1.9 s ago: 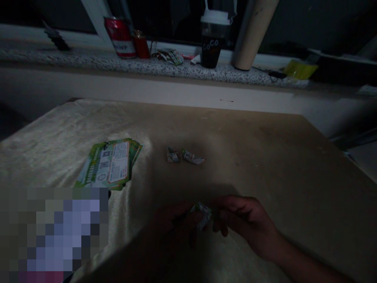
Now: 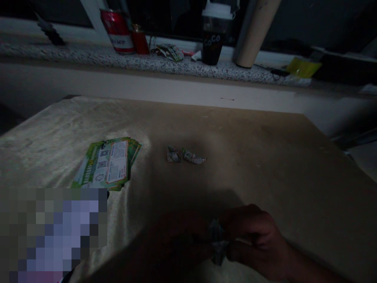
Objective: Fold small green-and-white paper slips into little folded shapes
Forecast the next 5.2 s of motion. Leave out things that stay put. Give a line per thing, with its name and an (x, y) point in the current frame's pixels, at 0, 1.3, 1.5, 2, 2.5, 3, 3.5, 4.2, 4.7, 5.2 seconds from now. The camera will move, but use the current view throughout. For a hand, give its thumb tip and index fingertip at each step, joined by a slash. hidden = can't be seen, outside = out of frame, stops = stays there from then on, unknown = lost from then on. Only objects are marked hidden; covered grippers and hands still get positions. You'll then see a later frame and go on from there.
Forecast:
small green-and-white folded paper slip: (217, 241) (215, 236) (214, 235) (213, 236) (215, 239) (216, 240) (211, 237) (217, 247) (218, 242) (219, 258)
left hand: (215, 249)/(213, 255) (209, 241)/(209, 257) (207, 240)/(207, 250) (207, 238)/(211, 240) (202, 238)/(207, 240) (201, 240)/(205, 237) (197, 231)/(196, 243) (211, 247)/(212, 261) (203, 248)/(216, 240) (218, 263)/(227, 274)
right hand: (226, 262)/(219, 256) (215, 241)/(215, 247) (215, 240)/(217, 249) (212, 247)/(216, 255) (212, 242)/(218, 236) (215, 248)/(220, 256) (211, 260)/(225, 265) (220, 267)/(230, 270) (216, 260)/(231, 269) outside

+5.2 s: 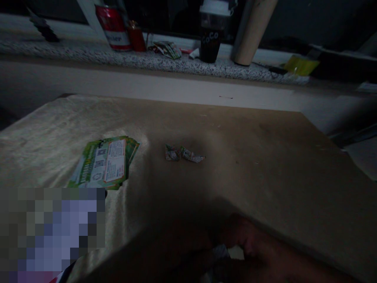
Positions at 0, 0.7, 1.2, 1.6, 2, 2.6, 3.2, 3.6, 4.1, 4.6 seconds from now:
small green-and-white folded paper slip: (217, 255) (217, 256) (216, 250) (217, 250) (215, 251) (215, 251) (213, 249) (215, 254) (215, 250) (214, 247)
left hand: (217, 260)/(226, 271) (217, 254)/(207, 274) (213, 246)/(195, 267) (214, 246)/(200, 270) (214, 256)/(214, 266) (214, 254)/(206, 269) (215, 252)/(207, 268) (220, 257)/(225, 279) (213, 255)/(213, 265) (213, 251)/(214, 264)
right hand: outside outside (217, 276)/outside (219, 271)/outside (212, 266)/(231, 281) (209, 276)/(228, 279) (208, 277)/(229, 273) (213, 275)/outside outside/(225, 280) (209, 282)/(225, 275)

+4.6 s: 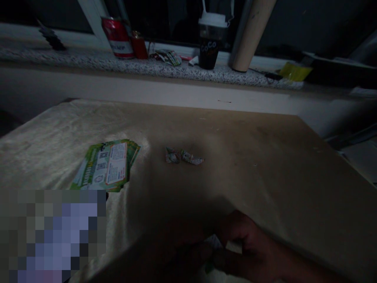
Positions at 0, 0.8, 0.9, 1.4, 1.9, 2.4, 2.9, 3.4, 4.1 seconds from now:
small green-and-white folded paper slip: (213, 248) (214, 253) (214, 253) (213, 249) (212, 247) (212, 246) (211, 244) (210, 240) (208, 238)
left hand: (212, 251)/(213, 264) (206, 259)/(207, 271) (207, 264)/(205, 274) (206, 258)/(211, 260) (213, 254)/(211, 263) (212, 248)/(212, 261) (205, 248)/(203, 251) (202, 242)/(204, 241) (199, 243)/(200, 241)
right hand: (208, 281)/(223, 275) (209, 282)/outside outside outside/(223, 278) (206, 281)/(222, 277) (206, 277)/(221, 273) (206, 276)/(224, 271) (206, 262)/(223, 267) (207, 255)/(228, 262)

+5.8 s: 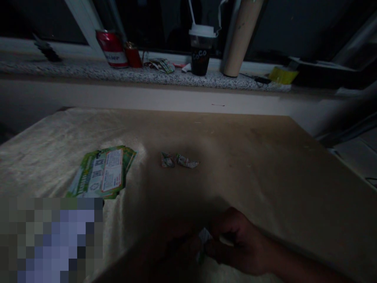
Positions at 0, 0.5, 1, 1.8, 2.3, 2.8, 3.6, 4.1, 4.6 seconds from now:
small green-and-white folded paper slip: (204, 241) (204, 240) (204, 238) (202, 237) (203, 238) (204, 241) (202, 236) (204, 235) (202, 229)
left hand: (194, 240)/(196, 245) (193, 239)/(196, 240) (192, 236)/(193, 236) (195, 231)/(196, 242) (196, 234)/(193, 247) (197, 246)/(187, 264) (195, 238)/(191, 255) (192, 241)/(190, 251) (196, 239)/(192, 254)
right hand: (203, 254)/(222, 264) (203, 254)/(221, 264) (199, 262)/(221, 264) (199, 264)/(221, 263) (202, 255)/(218, 263) (204, 256)/(224, 262) (203, 245)/(222, 256) (205, 245)/(223, 256) (205, 238)/(216, 254)

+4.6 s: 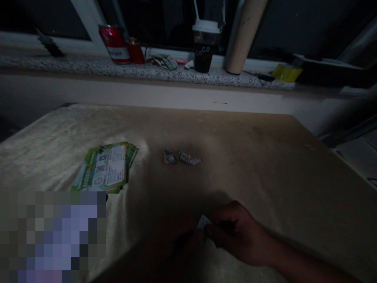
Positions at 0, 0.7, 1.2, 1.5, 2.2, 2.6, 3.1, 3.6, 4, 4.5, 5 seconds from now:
small green-and-white folded paper slip: (203, 224) (206, 229) (202, 228) (204, 238) (204, 241) (205, 242) (204, 235) (206, 233) (204, 232) (204, 226) (203, 226)
left hand: (197, 234)/(194, 248) (195, 236)/(196, 239) (197, 233)/(197, 238) (195, 241)/(193, 253) (193, 254)/(196, 256) (200, 238)/(193, 252) (197, 232)/(191, 251) (206, 238)/(214, 252) (204, 239)/(212, 246) (205, 240)/(218, 248) (199, 235)/(206, 231)
right hand: (206, 232)/(217, 248) (207, 235)/(218, 251) (205, 238)/(222, 253) (203, 257)/(223, 265) (200, 273)/(223, 275) (203, 261)/(224, 266) (201, 253)/(217, 265) (206, 245)/(219, 259) (205, 243)/(220, 260) (207, 237)/(210, 250) (205, 236)/(215, 247)

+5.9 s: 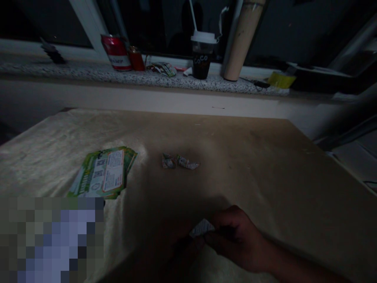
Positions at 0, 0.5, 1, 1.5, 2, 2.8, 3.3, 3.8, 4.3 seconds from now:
small green-and-white folded paper slip: (202, 229) (202, 228) (204, 225) (205, 234) stops
left hand: (194, 242)/(201, 229) (194, 240)/(201, 231) (194, 237)/(197, 238) (199, 245)/(212, 251) (198, 241)/(204, 244) (197, 246)/(206, 247) (200, 233)/(197, 258) (200, 237)/(201, 256) (200, 237)/(203, 254)
right hand: (205, 241)/(209, 252) (206, 240)/(209, 252) (206, 239)/(205, 249) (204, 247)/(204, 261) (203, 247)/(213, 261) (202, 261)/(209, 273) (198, 260)/(211, 274) (203, 243)/(216, 273) (204, 240)/(217, 270)

